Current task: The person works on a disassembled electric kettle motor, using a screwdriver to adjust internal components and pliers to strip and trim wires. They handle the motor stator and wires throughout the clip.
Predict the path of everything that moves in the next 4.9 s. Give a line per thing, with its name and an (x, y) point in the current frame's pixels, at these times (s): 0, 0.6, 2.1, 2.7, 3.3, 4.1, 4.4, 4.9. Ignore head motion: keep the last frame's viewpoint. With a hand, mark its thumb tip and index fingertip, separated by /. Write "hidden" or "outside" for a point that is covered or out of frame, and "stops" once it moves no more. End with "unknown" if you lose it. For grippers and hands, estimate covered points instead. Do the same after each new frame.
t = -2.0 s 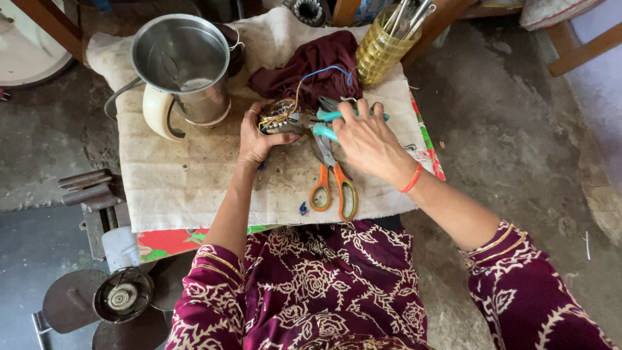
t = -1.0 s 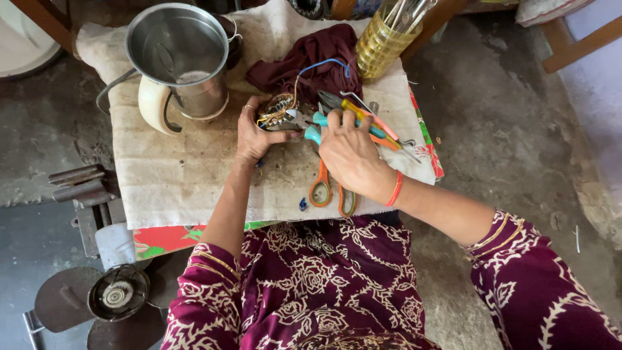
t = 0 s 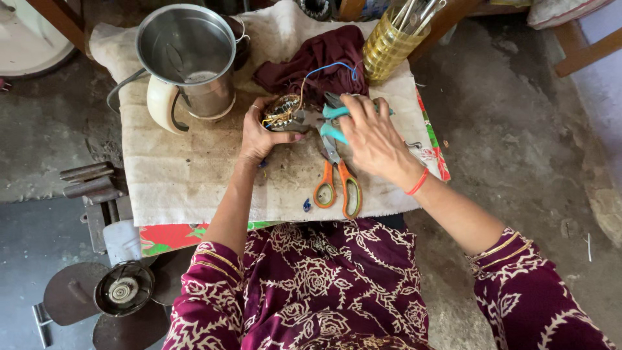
motor stator with copper windings and wires: (284, 114) (284, 114) (287, 114) (287, 115) (289, 113) (307, 123) stops
teal-handled pliers: (329, 122) (326, 113) (331, 124) (330, 131) (328, 136) (363, 149) (352, 134) (381, 142)
left hand: (298, 137)/(279, 99) (299, 139)/(281, 100) (302, 138)/(278, 98) (305, 142)/(281, 99) (305, 140)/(276, 101) (322, 158)/(294, 93) (319, 144)/(308, 118) (302, 138)/(298, 120)
right hand: (355, 134)/(350, 120) (347, 123)/(349, 105) (359, 148)/(358, 134) (354, 161)/(353, 139) (342, 159)/(347, 152) (368, 171)/(368, 155) (343, 142)/(353, 126) (332, 140)/(335, 138)

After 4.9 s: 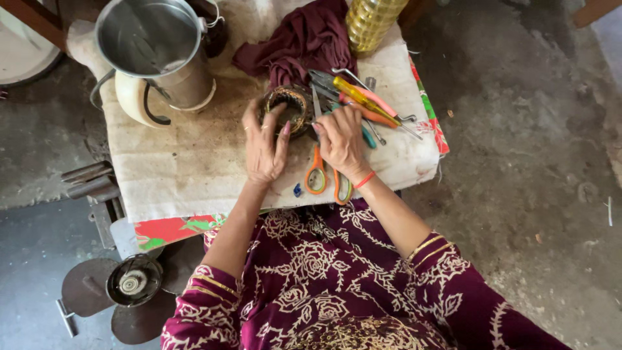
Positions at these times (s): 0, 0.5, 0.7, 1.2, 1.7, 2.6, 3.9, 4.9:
left hand: (287, 127)/(281, 108) (297, 141)/(297, 142) (299, 131)/(301, 143) (312, 150)/(303, 137) (309, 143)/(285, 81) (306, 136)/(292, 88) (304, 138)/(266, 78) (306, 128)/(272, 93)
right hand: (319, 126)/(321, 124) (313, 122)/(321, 124) (314, 123)/(322, 126) (312, 124)/(316, 114) (305, 126)/(299, 120) (317, 70)/(315, 89) (304, 122)/(311, 98) (307, 104)/(310, 106)

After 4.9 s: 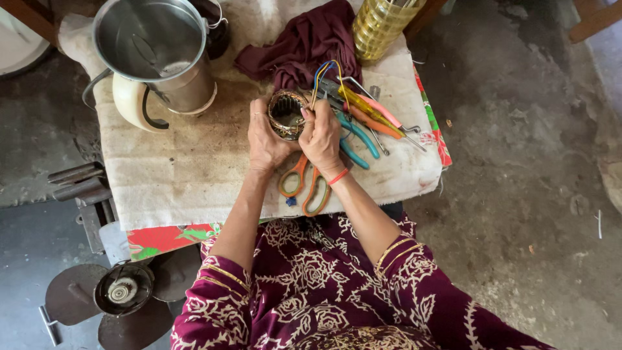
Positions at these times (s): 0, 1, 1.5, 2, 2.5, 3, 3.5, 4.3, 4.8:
motor stator with copper windings and wires: (289, 115) (272, 108) stops
yellow-handled screwdriver: (371, 114) (367, 109) (364, 119) (328, 139) (348, 161) (336, 160) (327, 175) (323, 176) (319, 183)
left hand: (306, 133)/(273, 97) (295, 126)/(246, 90) (296, 130)/(242, 86) (293, 133)/(246, 86) (297, 130)/(242, 88) (290, 129)/(242, 86) (290, 129)/(248, 87) stops
right hand: (308, 109)/(311, 111) (363, 116)/(374, 104) (366, 122)/(374, 113) (300, 138)/(308, 133) (303, 144)/(306, 142) (292, 131)/(301, 133) (289, 134)/(299, 138) stops

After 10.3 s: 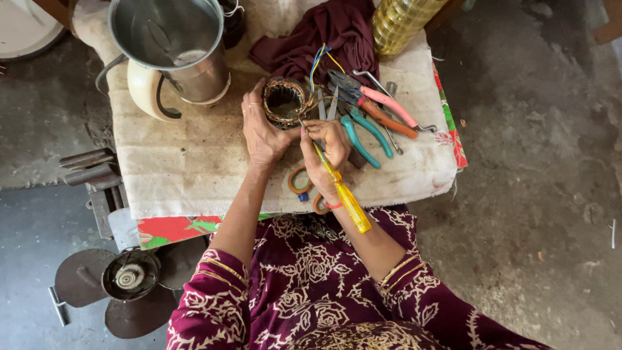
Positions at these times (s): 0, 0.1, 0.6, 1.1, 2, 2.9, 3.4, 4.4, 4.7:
motor stator with copper windings and wires: (286, 102) (287, 103) (287, 102) (287, 103) (286, 102) (326, 108) (359, 114) (366, 117) (364, 118)
yellow-handled screwdriver: (338, 181) (339, 182) (334, 185) (341, 180) (336, 182) (380, 88) (381, 75) (381, 70) (381, 70)
left hand: (305, 125)/(263, 78) (305, 126)/(262, 79) (301, 126)/(264, 78) (305, 124)/(264, 79) (302, 123)/(264, 78) (356, 139)/(293, 72) (386, 147)/(318, 68) (397, 156)/(329, 69) (394, 153)/(328, 71)
right hand: (303, 130)/(313, 137) (302, 130)/(312, 137) (301, 133)/(311, 137) (302, 130)/(312, 136) (300, 131)/(310, 136) (351, 114)/(360, 91) (345, 115)/(352, 106) stops

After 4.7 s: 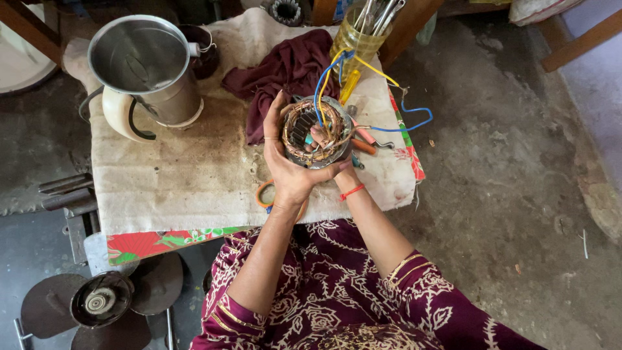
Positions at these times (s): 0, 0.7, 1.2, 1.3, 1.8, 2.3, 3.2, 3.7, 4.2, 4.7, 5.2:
motor stator with copper windings and wires: (316, 131) (254, 130) (254, 130) (253, 132) (253, 130) (253, 130) (254, 134) (254, 134) (254, 131) (260, 135) (260, 128)
teal-handled pliers: (311, 141) (311, 141) (311, 141) (311, 141) (296, 146) (283, 139) (328, 146) (371, 136) (375, 116) (293, 144) (291, 156)
yellow-handled screwdriver: (346, 93) (339, 109) (331, 111) stops
orange-handled scissors: (289, 175) (289, 175) (289, 175) (289, 175) (289, 175) (289, 175) (280, 172) (321, 148) stops
left hand: (347, 162)/(284, 93) (272, 161)/(230, 100) (267, 162)/(237, 98) (268, 161)/(236, 100) (270, 159)/(236, 103) (270, 158)/(237, 103) (292, 192)/(240, 164) (346, 161)/(319, 134) (316, 130)/(263, 96) (289, 203)/(288, 186) (278, 140)/(251, 119)
right hand: (314, 131)/(319, 128) (316, 128)/(321, 114) (330, 142)/(336, 134) (317, 159)/(329, 141) (319, 174)/(329, 154) (304, 154)/(321, 148) (364, 145)/(349, 144) (391, 132)/(365, 131) (371, 136)/(365, 118) (337, 162)/(325, 134) (324, 176)/(318, 155)

